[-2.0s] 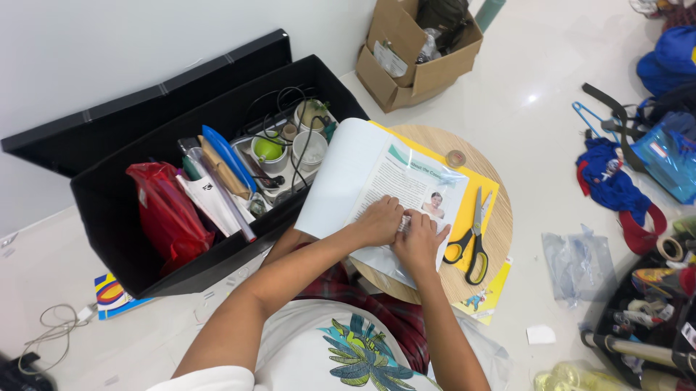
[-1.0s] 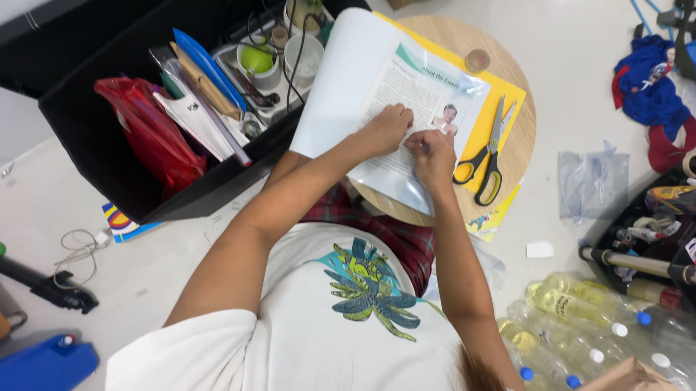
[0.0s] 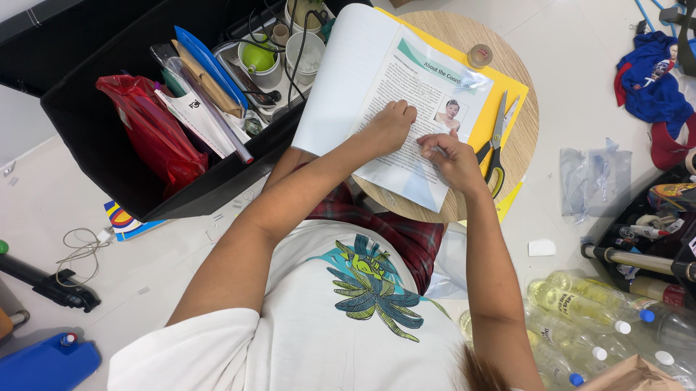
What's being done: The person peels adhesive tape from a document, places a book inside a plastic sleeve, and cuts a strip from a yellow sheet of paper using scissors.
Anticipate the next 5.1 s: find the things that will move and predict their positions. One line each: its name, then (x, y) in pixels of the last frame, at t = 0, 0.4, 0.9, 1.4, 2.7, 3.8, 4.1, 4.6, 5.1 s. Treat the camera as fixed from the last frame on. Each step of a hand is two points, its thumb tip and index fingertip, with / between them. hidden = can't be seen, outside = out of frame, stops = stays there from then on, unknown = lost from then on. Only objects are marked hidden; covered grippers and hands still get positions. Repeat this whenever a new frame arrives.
open book with white cover: (383, 104) (382, 105) (383, 102) (384, 96) (402, 123) (390, 134) (377, 147) (389, 140) (362, 129)
clear plastic book sleeve: (439, 133) (439, 132) (443, 129) (441, 126) (455, 137) (467, 115) (453, 116) (455, 111) hidden
left hand: (402, 129)/(410, 121) (404, 126)/(410, 119) (406, 126)/(412, 117) (405, 129)/(413, 117) (424, 176)/(428, 166) (306, 145)/(276, 139) (294, 185)/(259, 177) (332, 177)/(286, 158) (340, 185)/(288, 159)
right hand: (424, 153)/(425, 152) (431, 162)/(429, 161) (444, 164)/(443, 159) (445, 156)/(446, 153) (360, 126)/(361, 115) (353, 57)/(363, 41) (324, 70)/(342, 62) (332, 54)/(348, 52) (342, 60)/(357, 56)

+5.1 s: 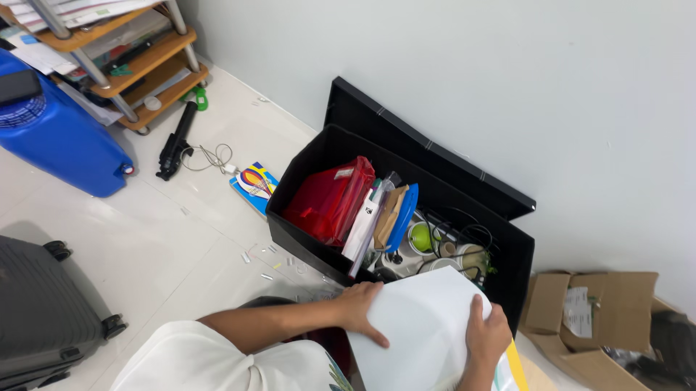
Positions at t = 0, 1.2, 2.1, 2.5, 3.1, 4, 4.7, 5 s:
open book with white cover: (435, 342) (431, 342) (425, 348) (421, 347) (420, 358) (410, 342) (409, 323) (413, 324)
clear plastic book sleeve: hidden (508, 378) (500, 387) (493, 380) outside outside outside outside
left hand: (383, 348)/(378, 283) (431, 334)/(440, 286) (430, 319)/(432, 273) (425, 319)/(432, 275) (424, 320)/(429, 280) (392, 365)/(416, 343) (359, 375)/(396, 351) (371, 375)/(399, 340)
right hand: (477, 298)/(485, 307) (467, 284)/(482, 284) (438, 288)/(438, 281) (434, 290)/(434, 285) (428, 309)/(429, 303) (399, 366)/(402, 354) outside outside

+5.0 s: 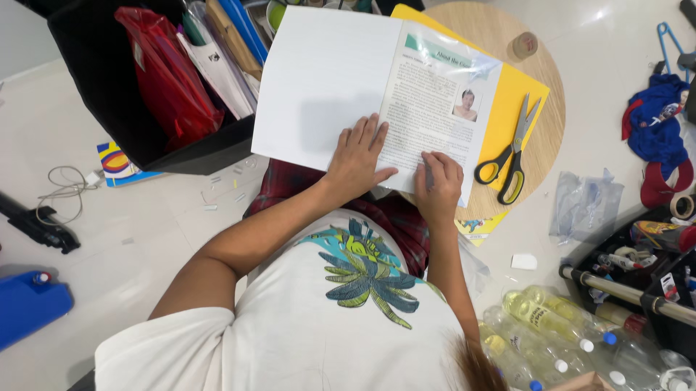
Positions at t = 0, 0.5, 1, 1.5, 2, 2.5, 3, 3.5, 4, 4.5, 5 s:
left hand: (394, 171)/(383, 125) (390, 178)/(376, 160) (390, 170)/(377, 149) (389, 170)/(384, 149) (396, 162)/(385, 167) (399, 150)/(392, 152) (396, 155)/(394, 159) (397, 158)/(386, 156) (408, 171)/(414, 139) (435, 184)/(440, 150) (446, 179)/(438, 172)
right hand: (422, 168)/(425, 156) (425, 167)/(429, 155) (409, 169)/(412, 155) (399, 170)/(406, 153) (398, 164)/(407, 147) (402, 161)/(404, 147) (401, 165)/(405, 149) (444, 167)/(452, 161) (442, 163)/(438, 145) (459, 173)/(461, 170) (466, 162)/(473, 151)

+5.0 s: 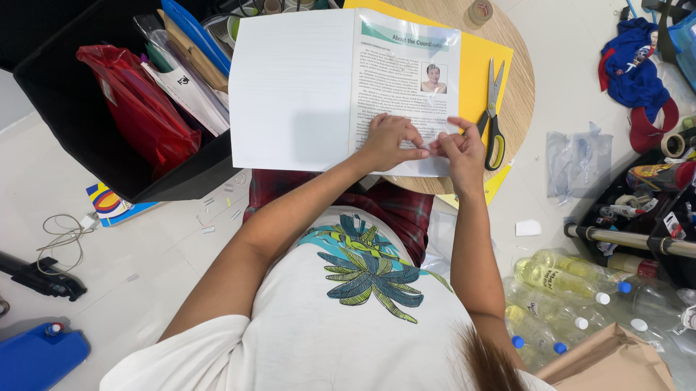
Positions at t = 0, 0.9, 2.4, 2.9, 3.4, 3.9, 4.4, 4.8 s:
left hand: (426, 157)/(418, 151) (419, 145)/(418, 150) (399, 167)/(401, 144) (387, 152)/(392, 140) (373, 164)/(390, 126) (376, 160)/(390, 122) (374, 165)/(389, 124) (373, 158)/(390, 124)
right hand: (443, 137)/(449, 124) (426, 154)/(432, 138) (426, 160)/(430, 163) (387, 153)/(397, 151) (389, 145)/(393, 148) (379, 140)/(384, 145) (381, 143)/(386, 145) (372, 141)/(390, 135)

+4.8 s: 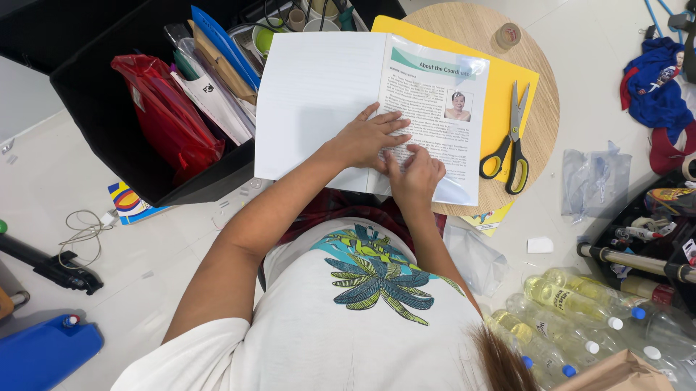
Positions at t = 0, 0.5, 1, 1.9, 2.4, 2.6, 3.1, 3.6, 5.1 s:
left hand: (389, 173)/(407, 140) (388, 174)/(406, 140) (386, 172)/(408, 138) (388, 174)/(405, 129) (389, 165)/(404, 120) (389, 170)/(405, 121) (383, 167)/(404, 119) (388, 174)/(403, 121) (391, 208)/(393, 201)
right hand: (389, 156)/(407, 152) (394, 154)/(399, 158) (391, 153)/(404, 157) (393, 148)/(395, 150) (393, 145)/(395, 147) (393, 147)/(395, 148) (388, 144)/(393, 144) (397, 150)/(397, 150) (417, 192)/(423, 192)

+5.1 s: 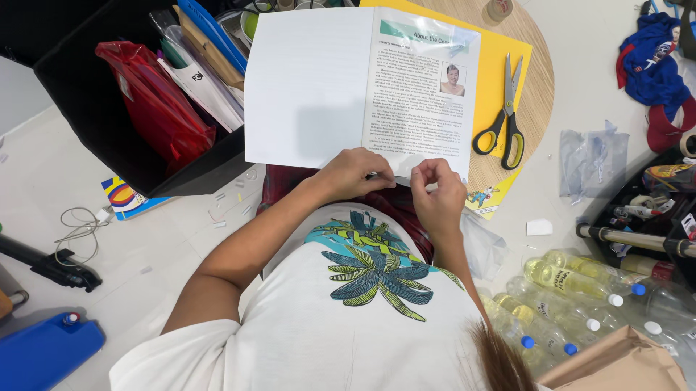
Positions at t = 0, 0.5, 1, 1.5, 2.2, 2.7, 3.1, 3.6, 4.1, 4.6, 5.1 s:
open book with white cover: (362, 93) (360, 98) (359, 96) (362, 92) (358, 103) (358, 104) (360, 107) (366, 106) stops
clear plastic book sleeve: (436, 102) (437, 104) (432, 110) (437, 104) (430, 114) (430, 114) (433, 118) (442, 113) (442, 111) (446, 109) (465, 101)
left hand: (389, 187)/(390, 180) (392, 179)/(390, 168) (439, 172)/(420, 179) (430, 187)/(450, 178) (406, 73)/(414, 62) (408, 39)/(413, 38) (421, 30)/(425, 33) (444, 82)/(451, 75) (444, 64)/(461, 39) (462, 72)/(468, 28) (516, 47)/outside
right hand: (414, 169)/(421, 169) (404, 184)/(409, 179) (393, 213)/(398, 208) (461, 121)/(478, 100) (451, 119)/(450, 94) (436, 106)/(450, 81) (444, 87)/(445, 58) (464, 72)/(468, 36) (487, 56)/(479, 38) (495, 41)/(510, 9) outside/(511, 14)

